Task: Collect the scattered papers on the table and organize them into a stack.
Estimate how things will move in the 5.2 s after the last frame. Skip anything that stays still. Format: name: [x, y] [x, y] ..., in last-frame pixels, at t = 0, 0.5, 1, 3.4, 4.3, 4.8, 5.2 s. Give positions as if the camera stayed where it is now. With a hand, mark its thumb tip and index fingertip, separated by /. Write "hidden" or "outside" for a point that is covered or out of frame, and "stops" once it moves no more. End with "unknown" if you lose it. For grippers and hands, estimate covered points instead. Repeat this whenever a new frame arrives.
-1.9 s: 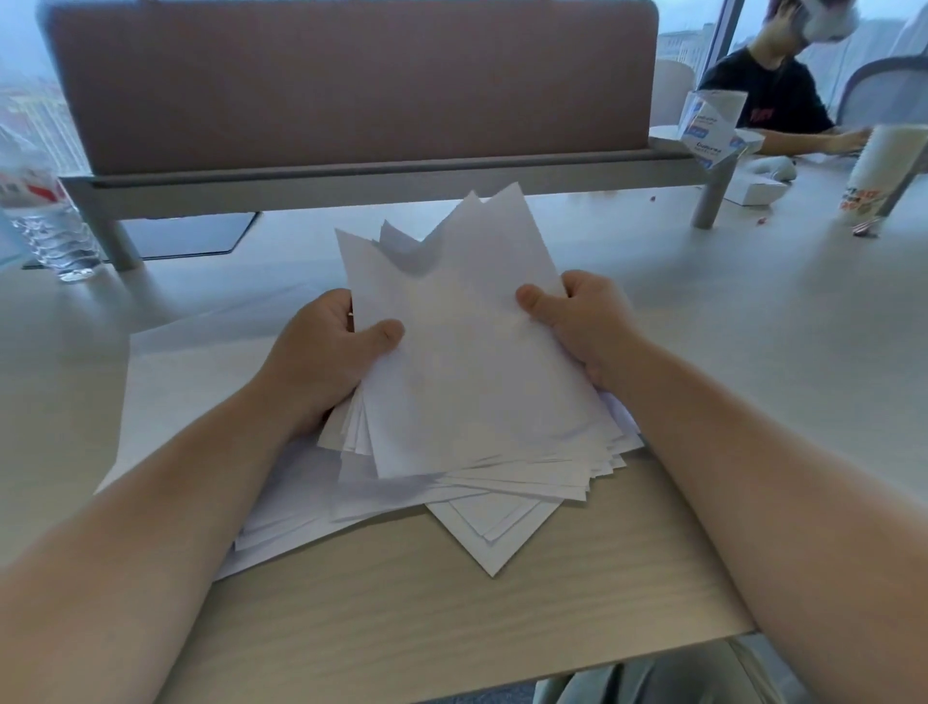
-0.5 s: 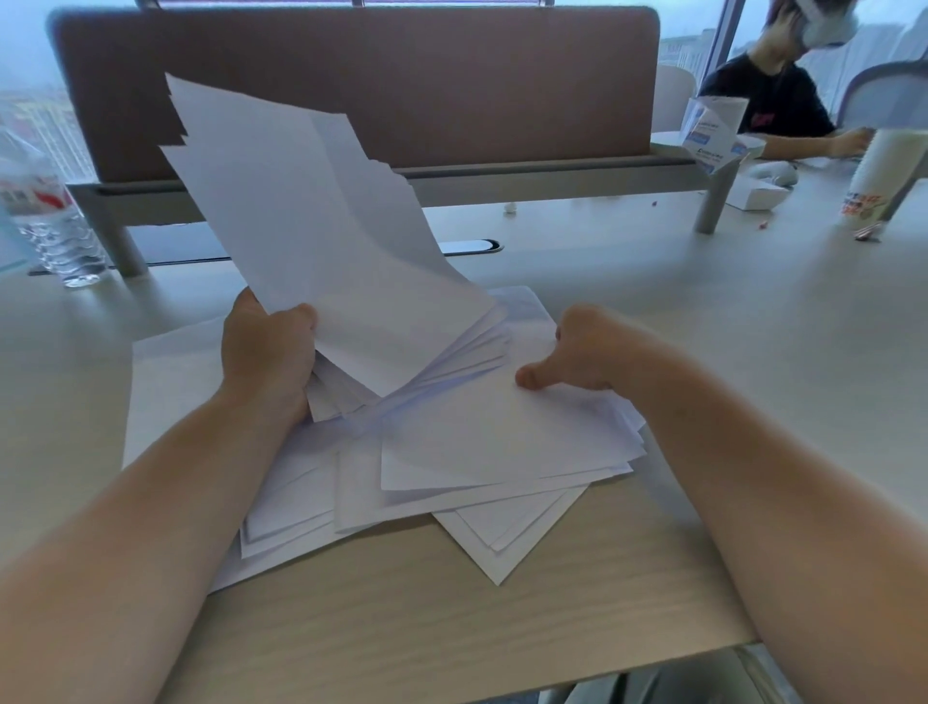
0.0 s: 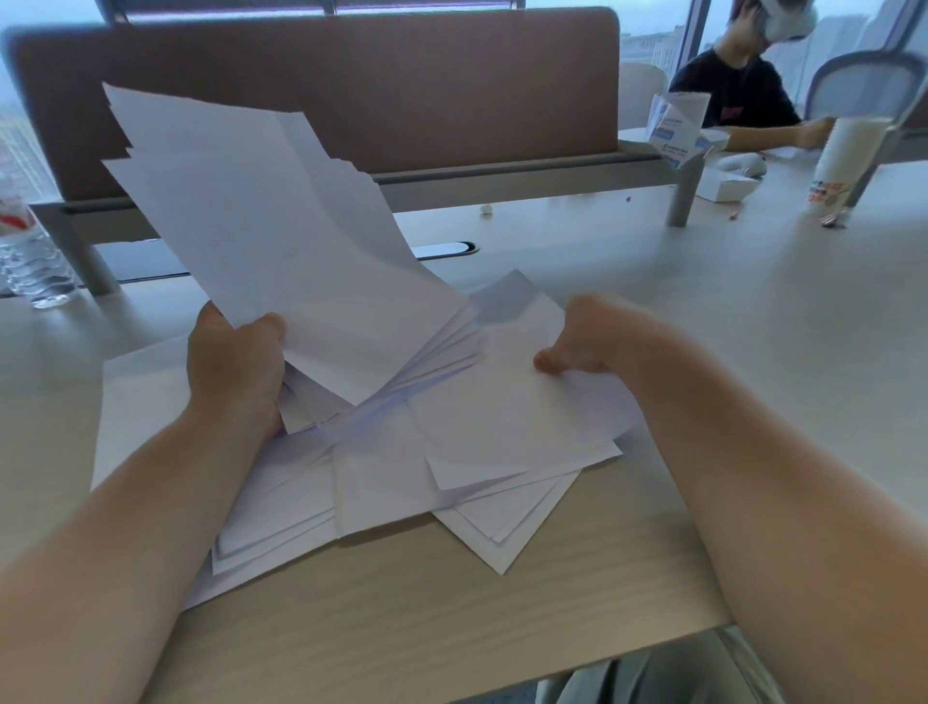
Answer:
thick stack of white papers: [293, 254] [208, 250] [344, 294] [276, 276] [390, 297] [322, 277] [278, 271]
white paper sheet: [508, 389] [509, 287] [468, 284] [275, 261] hidden hidden hidden
white paper sheet: hidden [449, 444] [449, 444] [501, 247] [376, 239] [302, 241] [261, 242]
small bunch of white sheets: hidden hidden hidden [434, 454] [434, 454] [416, 452] [485, 409]
left hand: [274, 322]/[259, 289] [217, 329]/[161, 298] [325, 327]/[323, 302] [261, 314]/[239, 280] [330, 311]/[320, 284] [276, 321]/[261, 296] [240, 326]/[220, 306]
right hand: [532, 359]/[572, 337] [583, 267]/[573, 287] [552, 281]/[544, 283] [595, 281]/[574, 269] [541, 289]/[543, 262] [493, 381]/[519, 362] [542, 334]/[544, 320]

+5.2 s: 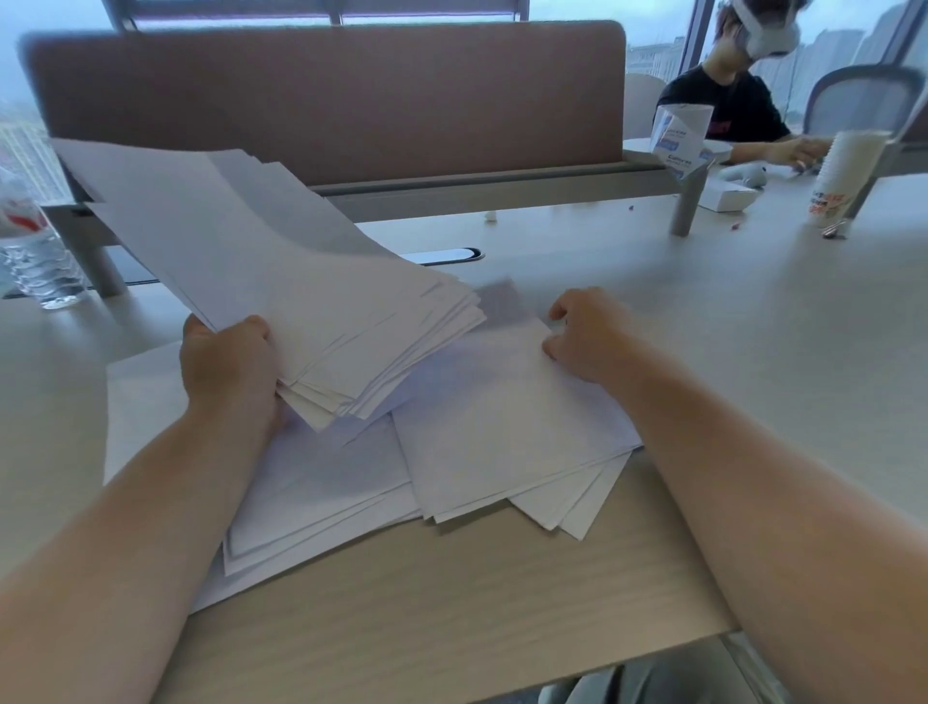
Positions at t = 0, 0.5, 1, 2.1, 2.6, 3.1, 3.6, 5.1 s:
thick stack of white papers: [290, 276] [309, 280] [321, 280] [237, 273] [338, 292] [439, 345] [385, 287] [290, 262]
white paper sheet: [276, 247] [295, 251] [308, 247] [222, 258] [329, 247] hidden hidden hidden
small bunch of white sheets: [500, 414] [494, 433] [503, 435] [518, 310] [482, 306] [450, 291] [381, 243] [292, 248]
white paper sheet: hidden hidden hidden [506, 474] [506, 474] [506, 474] [506, 474] [418, 484]
left hand: [252, 329]/[232, 310] [276, 323]/[262, 298] [281, 320]/[268, 294] [213, 330]/[182, 314] [317, 313]/[306, 291] [357, 302]/[374, 308] [330, 319]/[335, 295] [278, 312]/[260, 307]
right hand: [549, 341]/[550, 327] [513, 364]/[530, 335] [517, 368]/[541, 354] [598, 273]/[592, 307] [579, 266]/[566, 282] [532, 296]/[530, 297] [546, 274]/[532, 289] [485, 388]/[497, 380]

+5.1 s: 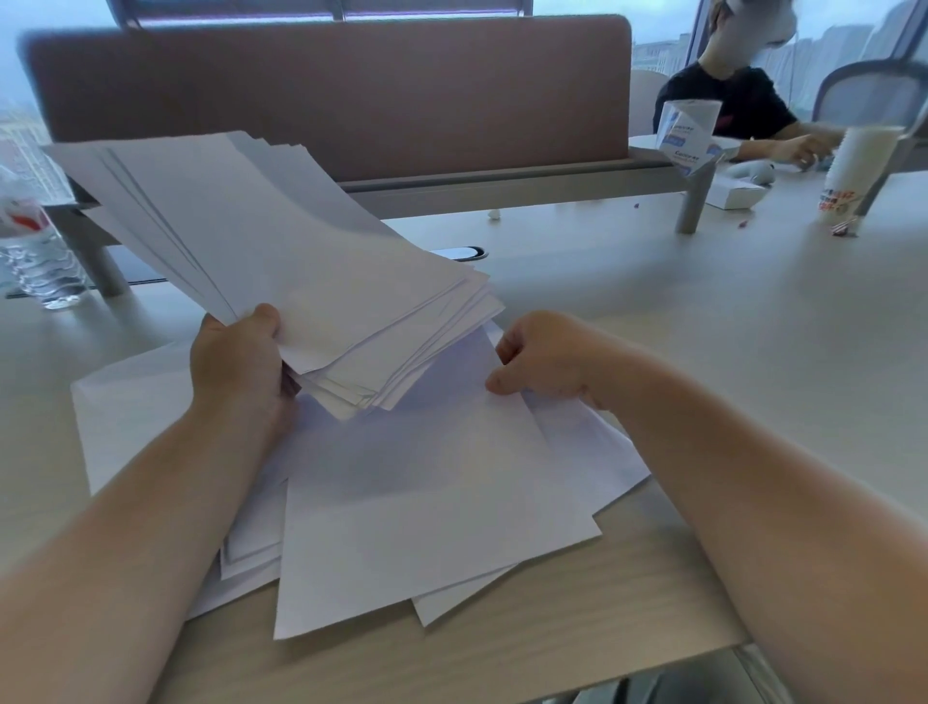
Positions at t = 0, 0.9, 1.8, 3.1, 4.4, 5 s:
thick stack of white papers: [290, 261] [191, 238] [449, 350] [210, 270] [450, 354] [378, 309]
small bunch of white sheets: [290, 247] [183, 222] hidden hidden hidden hidden
white paper sheet: [420, 486] [527, 310] [449, 314] [202, 258] hidden hidden
few white paper sheets: [573, 464] [573, 464] [573, 464] [511, 331] [453, 322] [376, 286]
left hand: [278, 312]/[260, 306] [192, 313]/[174, 279] [383, 338]/[396, 329] [215, 313]/[210, 319] [358, 299]/[395, 308] [345, 313]/[331, 293]
right hand: [488, 389]/[500, 381] [592, 275]/[585, 294] [540, 265]/[549, 251] [577, 292]/[578, 312] [527, 302]/[523, 277] [501, 302]/[494, 316]

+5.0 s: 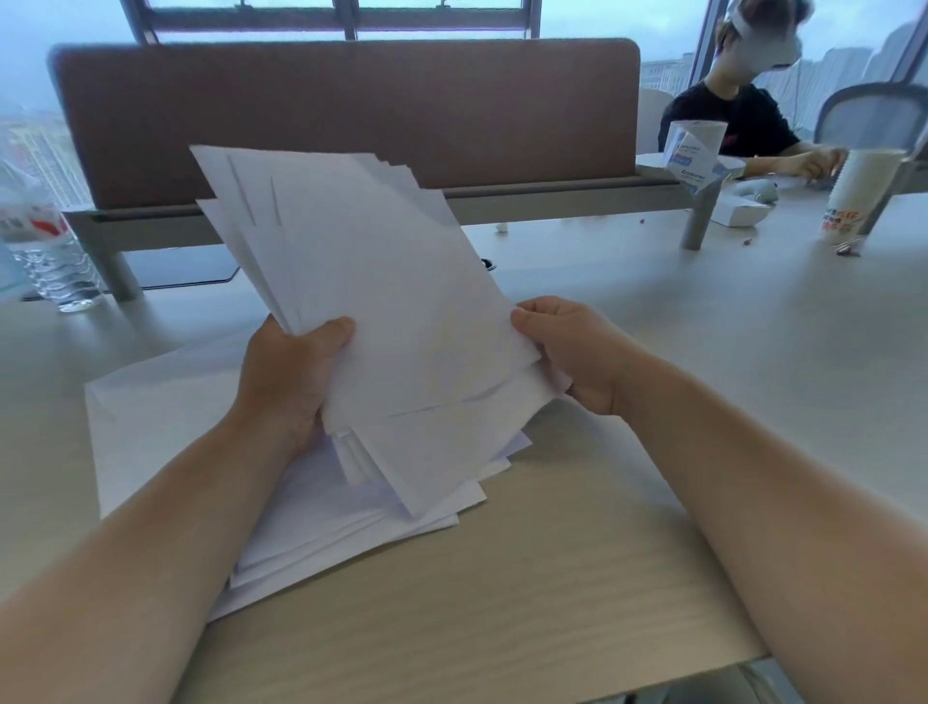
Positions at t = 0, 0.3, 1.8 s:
thick stack of white papers: [392, 319] [345, 265] [288, 272]
few white paper sheets: [392, 298] [345, 244] [288, 260]
loose pile of white papers: [304, 479] [304, 479] [427, 439]
left hand: [360, 323]/[346, 303] [308, 302]/[294, 279] [271, 314]/[250, 295]
right hand: [511, 316]/[505, 328] [532, 286]/[506, 302] [462, 421]/[488, 343]

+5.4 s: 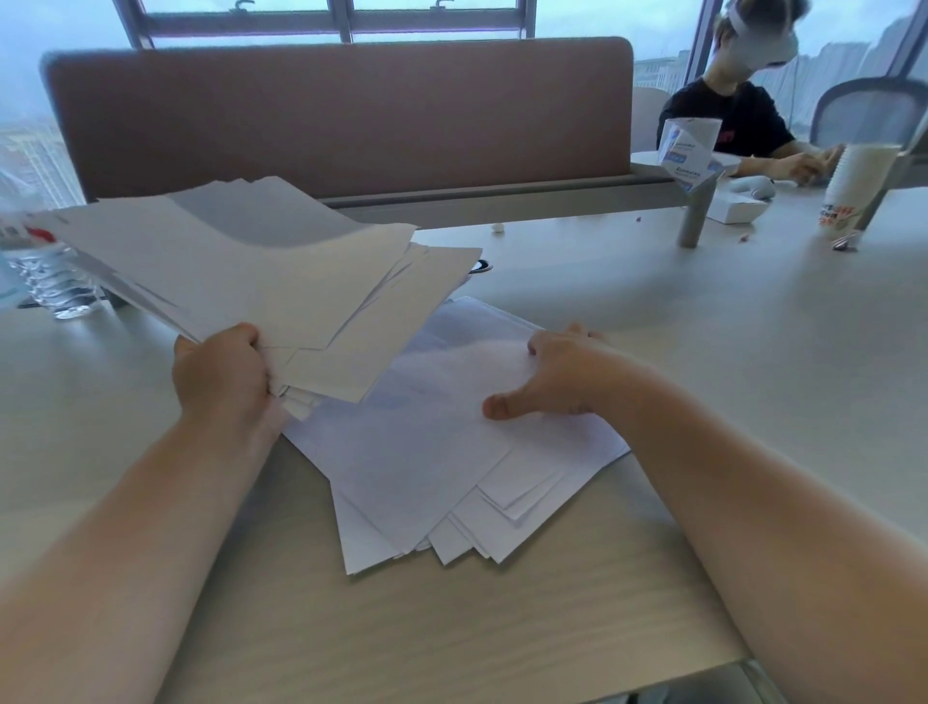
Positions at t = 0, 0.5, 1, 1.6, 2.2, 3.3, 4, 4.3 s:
thick stack of white papers: hidden [267, 285] [261, 292] [357, 304] [435, 361] [278, 270] [245, 282] [231, 287]
few white paper sheets: hidden [259, 272] [254, 277] [349, 282] hidden hidden hidden hidden
few white paper sheets: [420, 428] [432, 408] [494, 306] [592, 227] [431, 332] [271, 258] [238, 271] [224, 276]
white paper sheet: hidden hidden hidden [439, 458] [439, 458] [439, 458] [458, 292] [559, 211]
right hand: [483, 408]/[532, 360] [500, 387]/[530, 324] [583, 292]/[590, 300] [594, 274]/[600, 269] [513, 317]/[508, 307] [474, 394]/[513, 345] [566, 325]/[556, 336] [608, 304]/[604, 292]

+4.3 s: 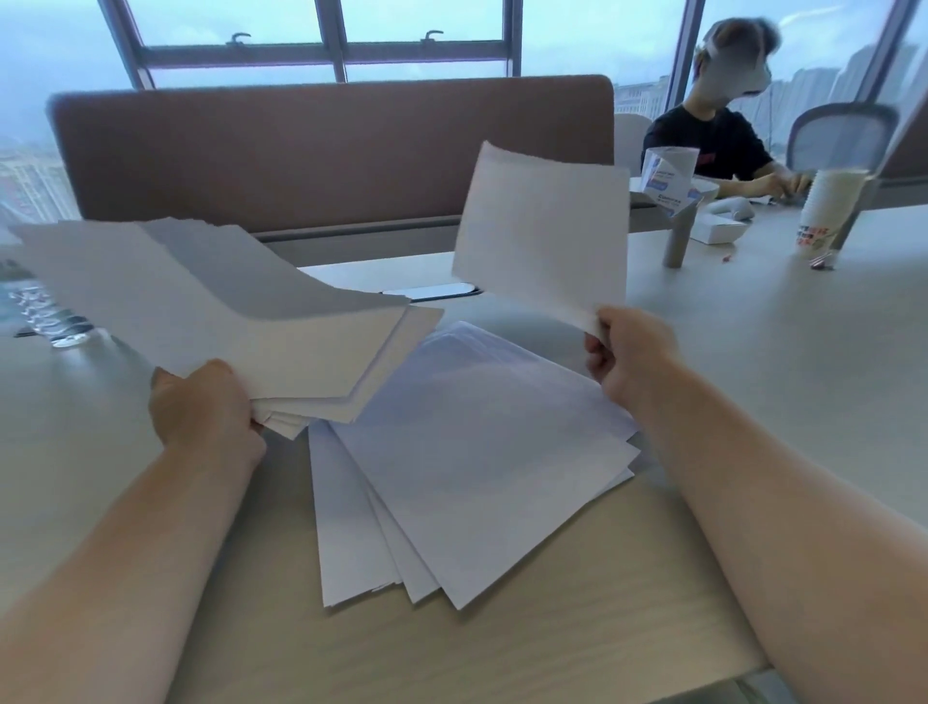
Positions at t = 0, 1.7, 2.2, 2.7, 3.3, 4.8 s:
thick stack of white papers: [232, 316] [298, 315] [272, 320] [255, 324] [318, 332] [431, 371]
white paper sheet: [548, 240] [284, 300] [251, 308] [241, 312] [303, 310] hidden
small bunch of white sheets: [478, 450] [476, 471] [491, 418] [488, 401] [625, 238] [427, 354]
left hand: [227, 369]/[216, 363] [288, 359]/[269, 334] [261, 355]/[244, 358] [253, 362]/[239, 363] [294, 356]/[287, 334] [345, 343]/[358, 346]
right hand: [598, 327]/[593, 315] [506, 421]/[558, 406] [538, 361]/[542, 359] [572, 348]/[569, 345] [671, 273]/[681, 259] [517, 337]/[514, 340]

